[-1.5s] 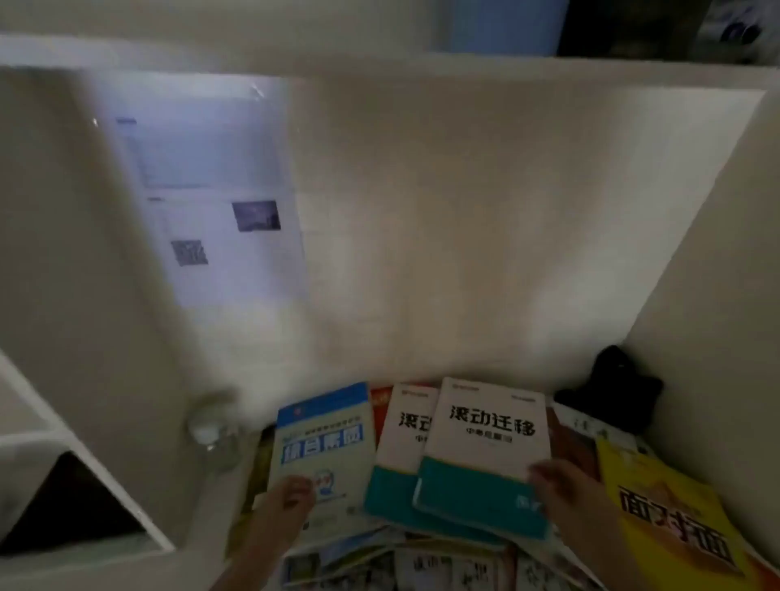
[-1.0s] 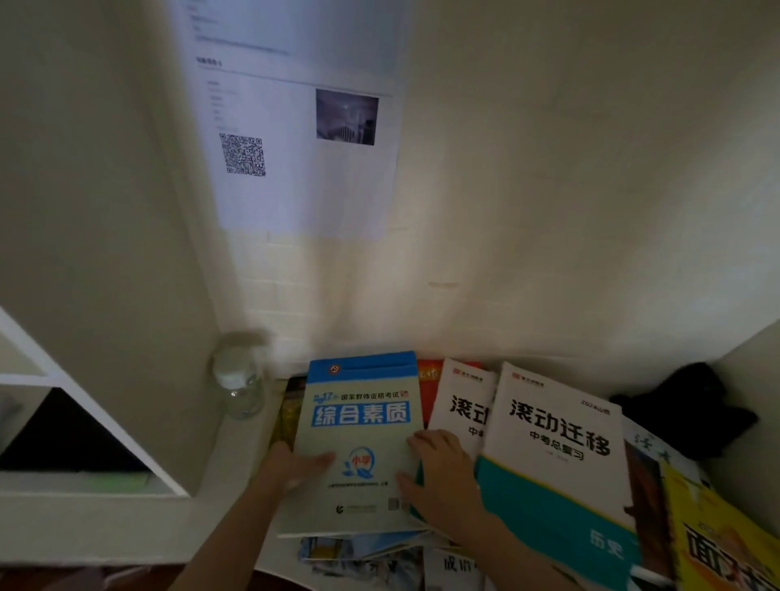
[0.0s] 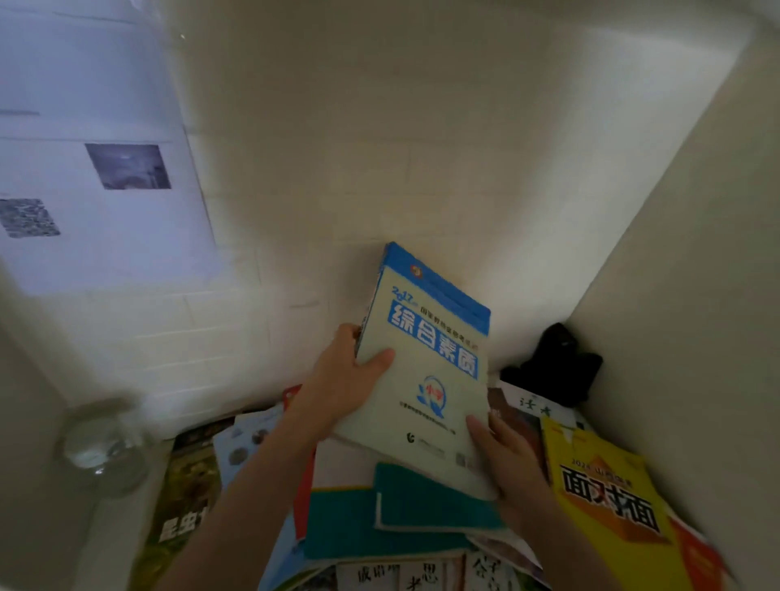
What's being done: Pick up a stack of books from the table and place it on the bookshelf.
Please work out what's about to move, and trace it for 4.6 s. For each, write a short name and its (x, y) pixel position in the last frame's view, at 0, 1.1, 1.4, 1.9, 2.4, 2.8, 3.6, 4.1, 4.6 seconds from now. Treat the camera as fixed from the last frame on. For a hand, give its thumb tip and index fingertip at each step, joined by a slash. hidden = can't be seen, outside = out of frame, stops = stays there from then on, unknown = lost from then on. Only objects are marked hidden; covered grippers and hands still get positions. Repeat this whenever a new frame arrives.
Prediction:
stack of books with blue and pale green top cover: (424, 372) (400, 455) (386, 459) (396, 451) (563, 423) (655, 509) (626, 487) (416, 371) (380, 391)
left hand: (390, 349)/(371, 340) (363, 467)/(339, 458) (354, 467)/(334, 451) (370, 458)/(340, 427) (548, 430)/(507, 389) (627, 506)/(577, 461) (593, 494)/(559, 453) (367, 414)/(345, 367) (339, 432)/(308, 382)
right hand: (465, 423)/(454, 414) (444, 471)/(445, 460) (431, 467)/(433, 457) (435, 476)/(436, 455) (617, 479)/(587, 472) (707, 555)/(694, 540) (665, 546)/(656, 515) (440, 437)/(453, 386) (408, 429)/(422, 396)

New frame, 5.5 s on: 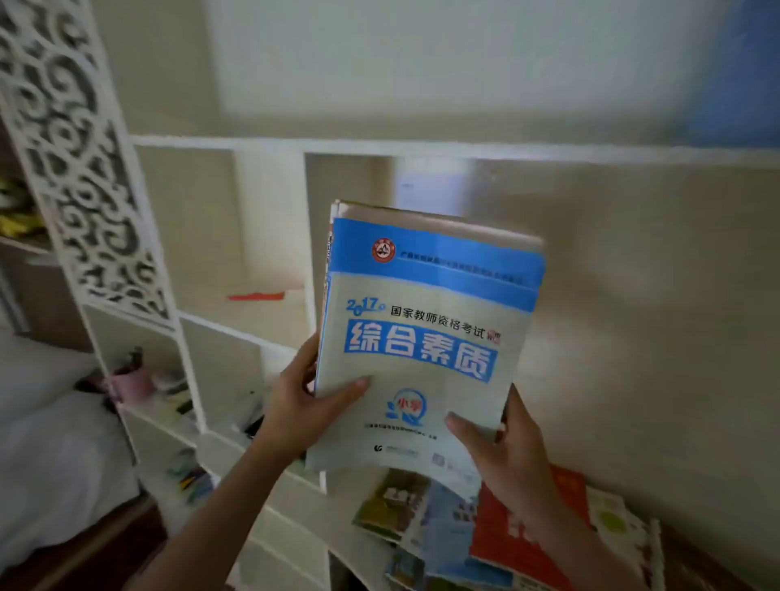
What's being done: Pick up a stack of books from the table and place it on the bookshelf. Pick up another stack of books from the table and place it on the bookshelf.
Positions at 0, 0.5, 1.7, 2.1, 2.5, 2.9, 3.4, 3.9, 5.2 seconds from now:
stack of books with blue and pale green top cover: (417, 351) outside (184, 61) (192, 61) (181, 58) (177, 55) (179, 57) hidden hidden
stack of books with blue umbrella top cover: (453, 536) (453, 536) (453, 536) (453, 536) (453, 536) (453, 536) (453, 536) (453, 536) (520, 483)
left hand: (369, 382)/(348, 335) (163, 20)/outside (154, 62)/(127, 51) (162, 76)/(122, 48) (164, 109)/(125, 63) (154, 117)/(130, 73) (152, 128)/(138, 93) (361, 459)/(362, 459) (490, 425)/(484, 404)
right hand: (452, 421)/(468, 381) (308, 75)/outside (221, 98)/(222, 82) (226, 95)/(234, 51) (180, 109)/(219, 71) (132, 84)/(157, 20) (146, 96)/(158, 51) (444, 456)/(439, 467) (595, 532)/(570, 546)

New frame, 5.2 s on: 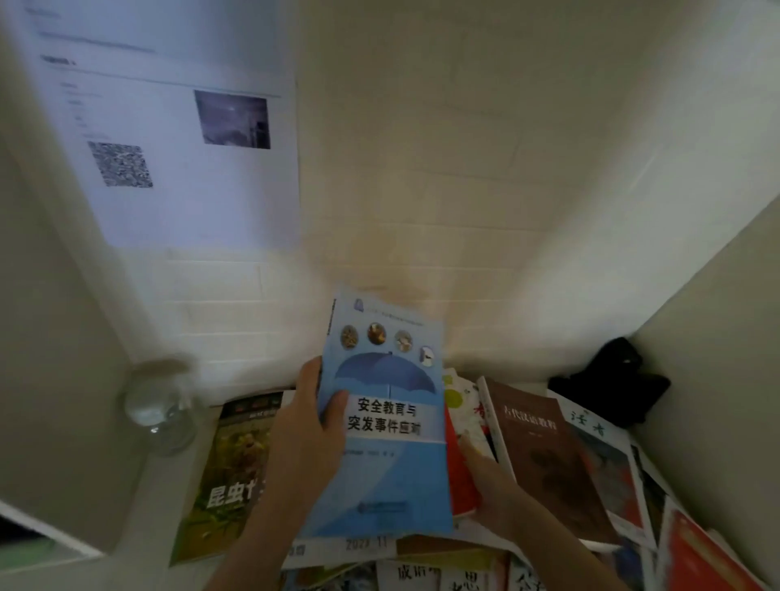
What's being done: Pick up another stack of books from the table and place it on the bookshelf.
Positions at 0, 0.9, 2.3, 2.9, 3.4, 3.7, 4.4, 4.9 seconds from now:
stack of books with blue umbrella top cover: (380, 417) (430, 459) (574, 468) (488, 465) (509, 464) (494, 449) (434, 460) (337, 480)
left hand: (341, 388)/(325, 359) (406, 447)/(381, 433) (527, 444)/(508, 419) (459, 438)/(444, 428) (482, 436)/(456, 404) (463, 428)/(451, 420) (403, 435)/(386, 417) (331, 455)/(313, 442)
right hand: (457, 433)/(435, 451) (479, 469)/(485, 461) (576, 478)/(580, 473) (504, 470)/(516, 460) (509, 474)/(512, 474) (502, 446)/(506, 448) (446, 454)/(456, 442) (350, 462)/(373, 442)

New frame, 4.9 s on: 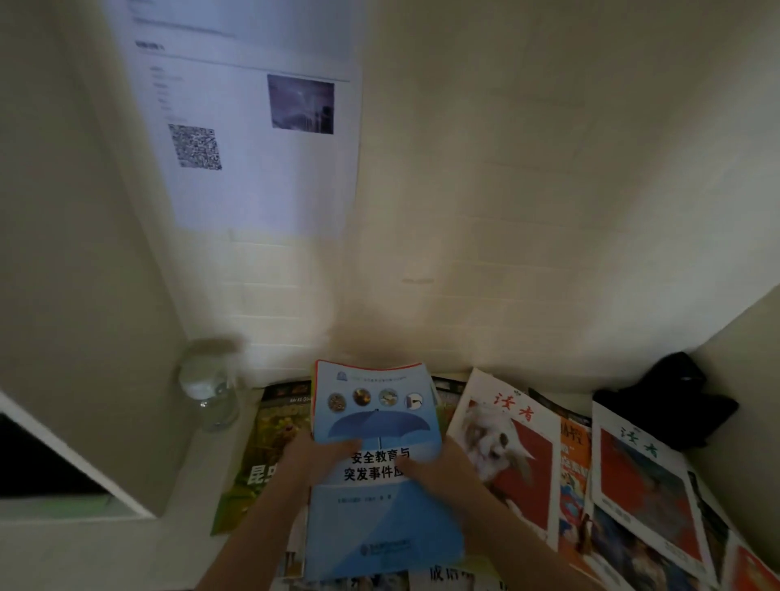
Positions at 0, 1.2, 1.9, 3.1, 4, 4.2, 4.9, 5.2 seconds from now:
stack of books with blue umbrella top cover: (378, 469) (513, 394) (535, 420) (432, 354) hidden hidden hidden hidden
left hand: (371, 444)/(353, 431) (464, 407)/(443, 349) (494, 451)/(470, 395) (382, 408)/(345, 362) unknown
right hand: (390, 454)/(412, 437) (533, 422)/(562, 365) (537, 465)/(568, 409) (479, 429)/(502, 333) unknown

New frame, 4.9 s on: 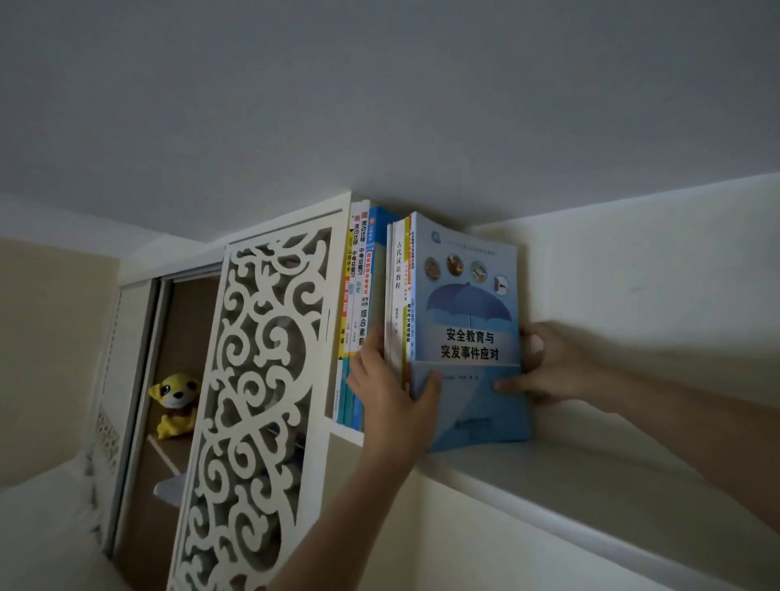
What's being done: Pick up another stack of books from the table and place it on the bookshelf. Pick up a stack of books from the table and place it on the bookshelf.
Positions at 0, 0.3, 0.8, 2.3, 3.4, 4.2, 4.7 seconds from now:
left hand: (436, 374)/(385, 329) (414, 437)/(399, 363) (397, 433)/(399, 371) unknown
right hand: (493, 396)/(499, 345) (401, 404)/(445, 316) (403, 413)/(449, 304) unknown

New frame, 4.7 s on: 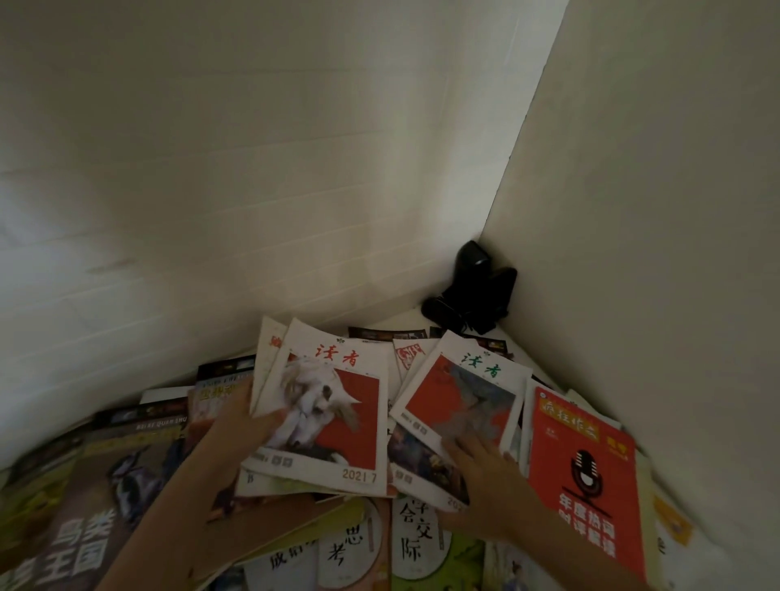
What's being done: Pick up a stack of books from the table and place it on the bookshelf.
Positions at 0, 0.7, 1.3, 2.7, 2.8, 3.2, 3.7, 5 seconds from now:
magazines with white goat top cover: (323, 408) (287, 414) (287, 414) hidden hidden hidden hidden hidden
stack of Reader magazines with red and grey top cover: (461, 405) (459, 429) (406, 375) (330, 375) (336, 377) (313, 431) (301, 432) (301, 432)
magazines with red microphone top cover: (585, 481) (585, 481) (585, 481) (585, 481) (585, 481) (585, 481) (585, 481) (486, 408)
left hand: (296, 408)/(288, 380) (421, 442)/(416, 408) (344, 367)/(328, 351) (297, 392)/(283, 343) (297, 386)/(285, 344) (288, 418)/(276, 418) (470, 429)/(459, 402) (451, 404)/(430, 389)
right hand: (433, 512)/(444, 432) (494, 462)/(507, 479) (427, 429)/(424, 392) (356, 391)/(376, 350) (357, 391)/(384, 351) (338, 400)/(356, 395) (555, 451)/(563, 451) (505, 400)/(503, 398)

